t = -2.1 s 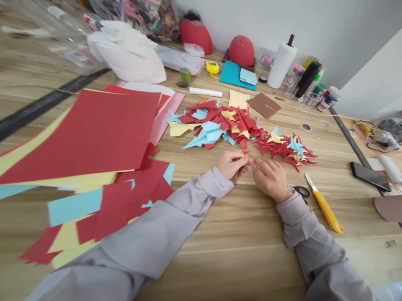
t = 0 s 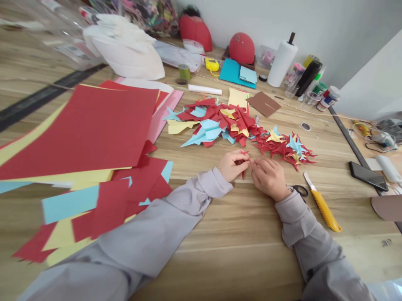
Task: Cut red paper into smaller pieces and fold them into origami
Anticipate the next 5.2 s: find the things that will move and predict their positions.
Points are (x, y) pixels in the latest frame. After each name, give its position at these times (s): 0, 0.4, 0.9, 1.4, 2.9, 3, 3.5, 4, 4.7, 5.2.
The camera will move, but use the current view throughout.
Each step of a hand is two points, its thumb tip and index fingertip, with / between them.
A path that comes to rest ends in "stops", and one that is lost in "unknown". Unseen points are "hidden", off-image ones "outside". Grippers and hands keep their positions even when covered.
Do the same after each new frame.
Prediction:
small red origami piece: (244, 164) (246, 163) (246, 165) (246, 165) (247, 164) (247, 163) (247, 157) (256, 159) (254, 161) (253, 163)
left hand: (250, 161)/(252, 164) (250, 163)/(253, 161) (250, 165)/(253, 164) (252, 166)/(254, 165) (252, 164)/(253, 162) (249, 165)/(253, 161) (251, 159)/(251, 155) (255, 159)/(253, 156) (254, 159)/(248, 157) (253, 158)/(247, 156)
right hand: (253, 168)/(246, 166) (259, 158)/(256, 160) (254, 162)/(251, 164) (253, 163)/(255, 166) (253, 162)/(254, 162) (253, 162)/(255, 162) (249, 166)/(250, 163) (264, 155)/(265, 152) (262, 157)/(263, 154) (261, 158)/(262, 156)

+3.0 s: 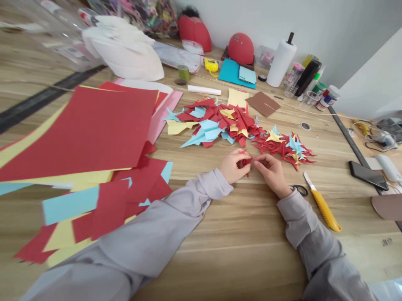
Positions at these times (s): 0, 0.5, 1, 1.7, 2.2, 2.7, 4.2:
small red origami piece: (246, 163) (246, 157) (256, 159) (254, 161) stops
left hand: (249, 165)/(253, 161) (250, 159)/(251, 155) (254, 159)/(252, 156) (254, 159)/(248, 157) stops
right hand: (253, 162)/(254, 162) (249, 166)/(250, 163) (264, 155)/(264, 152) (262, 157)/(262, 154) stops

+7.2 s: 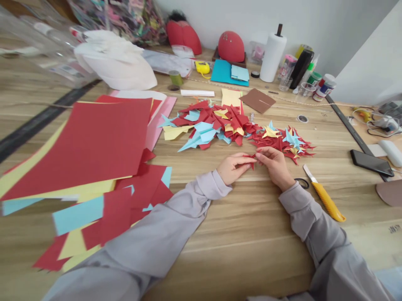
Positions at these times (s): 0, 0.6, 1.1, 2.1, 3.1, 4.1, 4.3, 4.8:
small red origami piece: (252, 159) (243, 156) (244, 155) stops
left hand: (251, 165)/(258, 163) (249, 159)/(251, 153) (250, 159)/(251, 151) (251, 159)/(251, 153) stops
right hand: (255, 155)/(257, 151) (249, 161)/(248, 162) (251, 160)/(250, 161) (252, 161)/(248, 162) (251, 161)/(247, 162) (247, 162)/(248, 161) stops

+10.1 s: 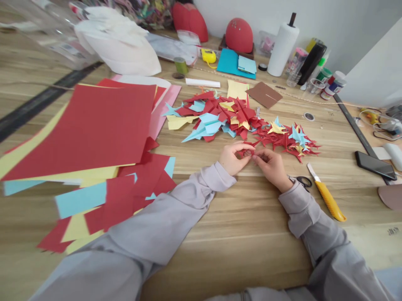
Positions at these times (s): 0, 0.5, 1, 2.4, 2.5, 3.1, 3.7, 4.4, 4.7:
left hand: (252, 156)/(256, 151) (252, 157)/(256, 150) (253, 152)/(253, 147) (253, 153)/(251, 145) (253, 153)/(251, 144) (252, 152)/(249, 143) (253, 148)/(252, 145) (243, 138)/(232, 149) (252, 152)/(238, 148)
right hand: (251, 157)/(252, 157) (252, 158)/(254, 160) (251, 156)/(252, 156) (252, 155)/(253, 157) (253, 155)/(254, 157) (252, 155)/(254, 158) (257, 149)/(258, 154) (262, 147)/(261, 153) (263, 147)/(262, 152)

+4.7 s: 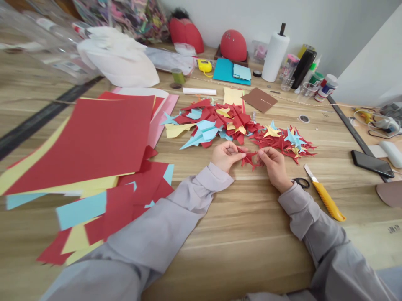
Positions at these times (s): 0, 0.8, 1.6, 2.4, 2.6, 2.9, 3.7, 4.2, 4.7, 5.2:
left hand: (248, 155)/(235, 152) (249, 156)/(237, 153) (247, 153)/(237, 150) (249, 155)/(247, 151) (250, 157)/(251, 154) (252, 157)/(253, 153) (251, 154)/(251, 150) (248, 152)/(250, 150) (251, 155)/(249, 152) (249, 152)/(247, 149)

